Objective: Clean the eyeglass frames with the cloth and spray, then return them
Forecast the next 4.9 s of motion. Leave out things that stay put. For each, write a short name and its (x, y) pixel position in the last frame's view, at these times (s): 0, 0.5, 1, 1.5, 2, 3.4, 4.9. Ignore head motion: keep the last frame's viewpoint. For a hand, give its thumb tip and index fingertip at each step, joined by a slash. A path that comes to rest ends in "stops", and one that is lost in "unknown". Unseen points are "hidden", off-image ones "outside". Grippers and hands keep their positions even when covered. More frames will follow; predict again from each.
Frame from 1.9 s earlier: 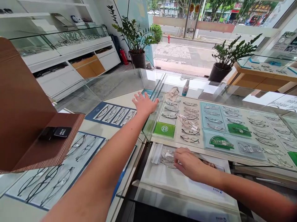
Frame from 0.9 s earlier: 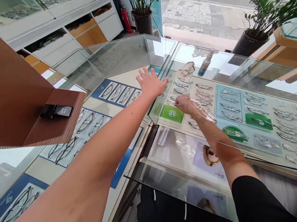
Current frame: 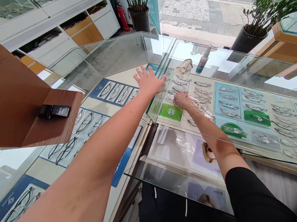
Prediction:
thin metal eyeglasses: (204, 112) (204, 112) (204, 112) (191, 110) (174, 119) (171, 112) (171, 112)
right hand: (174, 101)/(175, 102) (175, 102)/(176, 102) (181, 131)/(184, 131) (196, 116)/(196, 120) (175, 120)/(174, 122) (187, 92)/(186, 93) (185, 95)/(186, 94)

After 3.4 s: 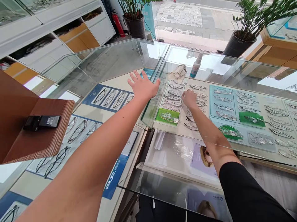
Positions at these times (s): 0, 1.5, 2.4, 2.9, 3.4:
left hand: (159, 79)/(142, 71) (159, 78)/(142, 71) (158, 77)/(141, 71) (158, 77)/(141, 70) (152, 85)/(145, 77)
right hand: (183, 96)/(182, 97) (181, 99)/(182, 97) (174, 101)/(173, 100) (180, 179)/(180, 172) (202, 186)/(203, 170)

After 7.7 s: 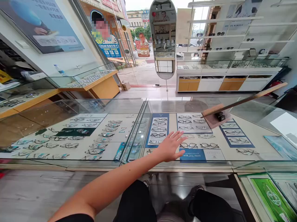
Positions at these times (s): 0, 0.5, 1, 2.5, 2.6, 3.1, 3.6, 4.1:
wooden tabletop mirror: (234, 106) (234, 106) (234, 106) (234, 106) (234, 106) (234, 106) (234, 106) (241, 98)

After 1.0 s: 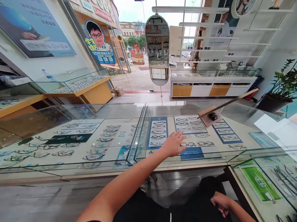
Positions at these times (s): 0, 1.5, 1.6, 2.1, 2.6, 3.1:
wooden tabletop mirror: (223, 108) (223, 108) (223, 108) (223, 108) (223, 108) (227, 100)
right hand: (211, 207)/(218, 205) (201, 163)/(203, 168) (201, 163)/(203, 168) (220, 162)/(218, 160) (259, 173)/(261, 154) (258, 172)/(259, 152)

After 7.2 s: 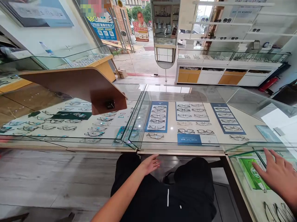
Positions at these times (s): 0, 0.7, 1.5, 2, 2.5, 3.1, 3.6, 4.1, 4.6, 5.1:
glass-fronted drawer with leaflets and pens: (181, 152) (178, 156) (183, 162) stops
left hand: (159, 154)/(158, 156) (164, 164)/(162, 164) (164, 156)/(165, 148) (165, 167)/(168, 158) (161, 168)/(175, 144) (209, 149)/(210, 146) (229, 120)/(212, 117) (224, 120)/(211, 117) stops
right hand: (253, 162)/(266, 146) (254, 158)/(266, 148) (250, 168)/(241, 164) (189, 152)/(187, 147) (167, 143)/(166, 140) (182, 118)/(183, 121) (192, 113)/(193, 117) (211, 102)/(213, 107) (235, 108)/(230, 108) (234, 106)/(229, 108)

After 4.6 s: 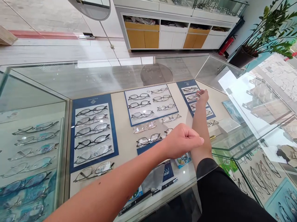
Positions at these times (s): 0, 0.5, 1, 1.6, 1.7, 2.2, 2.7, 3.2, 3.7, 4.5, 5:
bunch of dark-rimmed eyeglasses: (191, 93) (192, 93) (190, 91) (183, 91) (182, 90) (138, 110) (137, 147) (135, 211) outside hidden (146, 116)
left hand: (204, 146)/(182, 141) (206, 147)/(183, 141) (207, 144)/(183, 141) (209, 144)/(184, 140) (209, 144)/(184, 140) (213, 143)/(187, 139) (179, 142)/(168, 153) (102, 158)/(92, 174) (102, 159)/(96, 173) (100, 162)/(97, 174) (100, 159)/(98, 171)
right hand: (207, 89)/(201, 90) (204, 86)/(199, 89) (198, 83)/(193, 85) (190, 82)/(185, 82) (189, 83)/(183, 82) (129, 126)/(129, 113) (124, 205)/(113, 194) outside outside unknown

